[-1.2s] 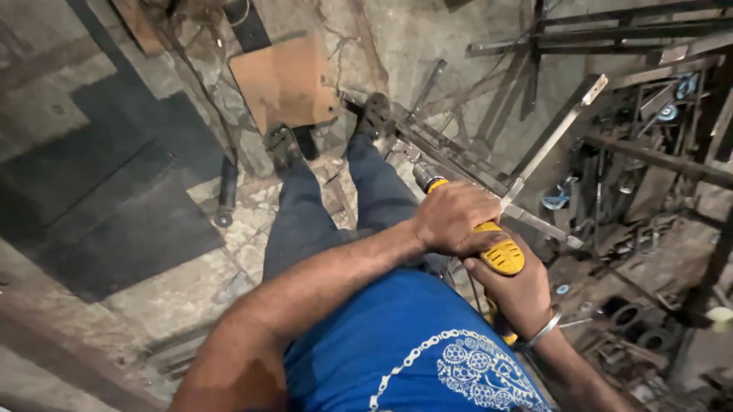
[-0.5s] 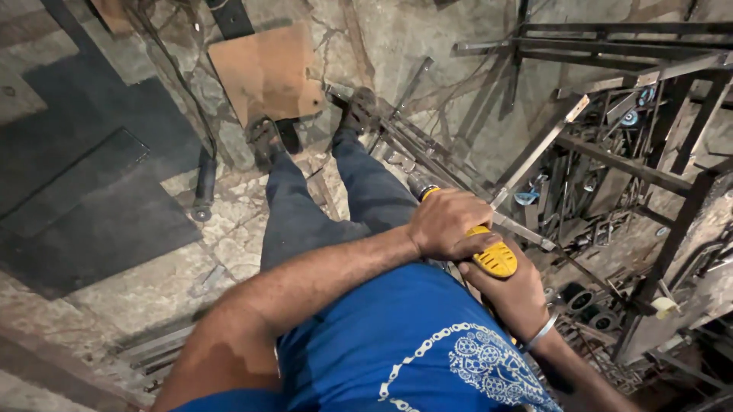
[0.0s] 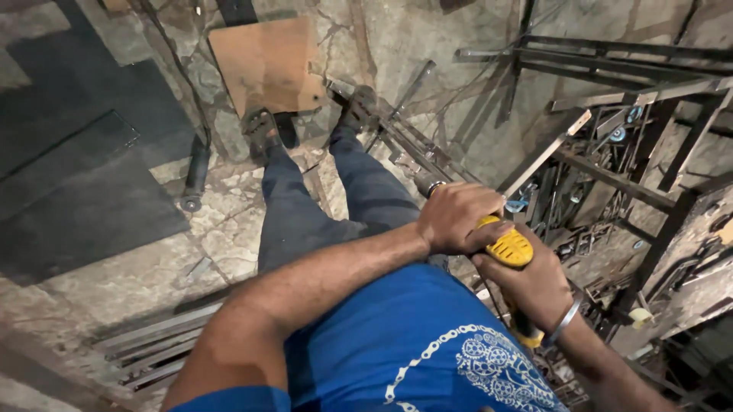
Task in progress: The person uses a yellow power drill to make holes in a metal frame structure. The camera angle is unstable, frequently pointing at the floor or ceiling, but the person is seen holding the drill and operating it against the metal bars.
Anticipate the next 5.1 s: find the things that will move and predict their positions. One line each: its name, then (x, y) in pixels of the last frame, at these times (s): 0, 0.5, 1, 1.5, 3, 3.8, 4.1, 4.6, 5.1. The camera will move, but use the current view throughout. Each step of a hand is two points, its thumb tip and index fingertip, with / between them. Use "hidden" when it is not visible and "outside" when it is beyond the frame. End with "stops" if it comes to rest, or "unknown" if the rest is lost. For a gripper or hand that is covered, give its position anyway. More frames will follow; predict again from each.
left hand: (509, 229)/(493, 216) (492, 239)/(482, 215) (496, 240)/(487, 212) (492, 238)/(482, 212) (490, 223)/(477, 197) (487, 228)/(477, 200) (486, 229)/(478, 198) (490, 231)/(482, 199) (490, 225)/(479, 198)
right hand: (477, 262)/(493, 240) (463, 265)/(487, 225) (472, 262)/(491, 222) (470, 261)/(492, 220) (477, 257)/(499, 213) stops

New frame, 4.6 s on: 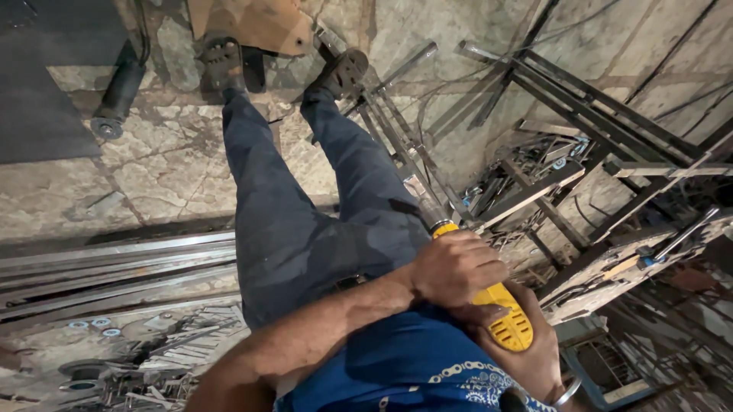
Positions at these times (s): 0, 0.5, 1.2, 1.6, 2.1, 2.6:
left hand: (503, 319)/(499, 276) (507, 315)/(497, 275) (508, 317)/(499, 274) (504, 315)/(493, 275) (504, 313)/(499, 268) (496, 295)/(487, 262)
right hand: (478, 328)/(505, 283) (481, 328)/(506, 284) (480, 331)/(507, 286) (475, 329)/(506, 284) (480, 330)/(509, 285) (472, 304)/(498, 270)

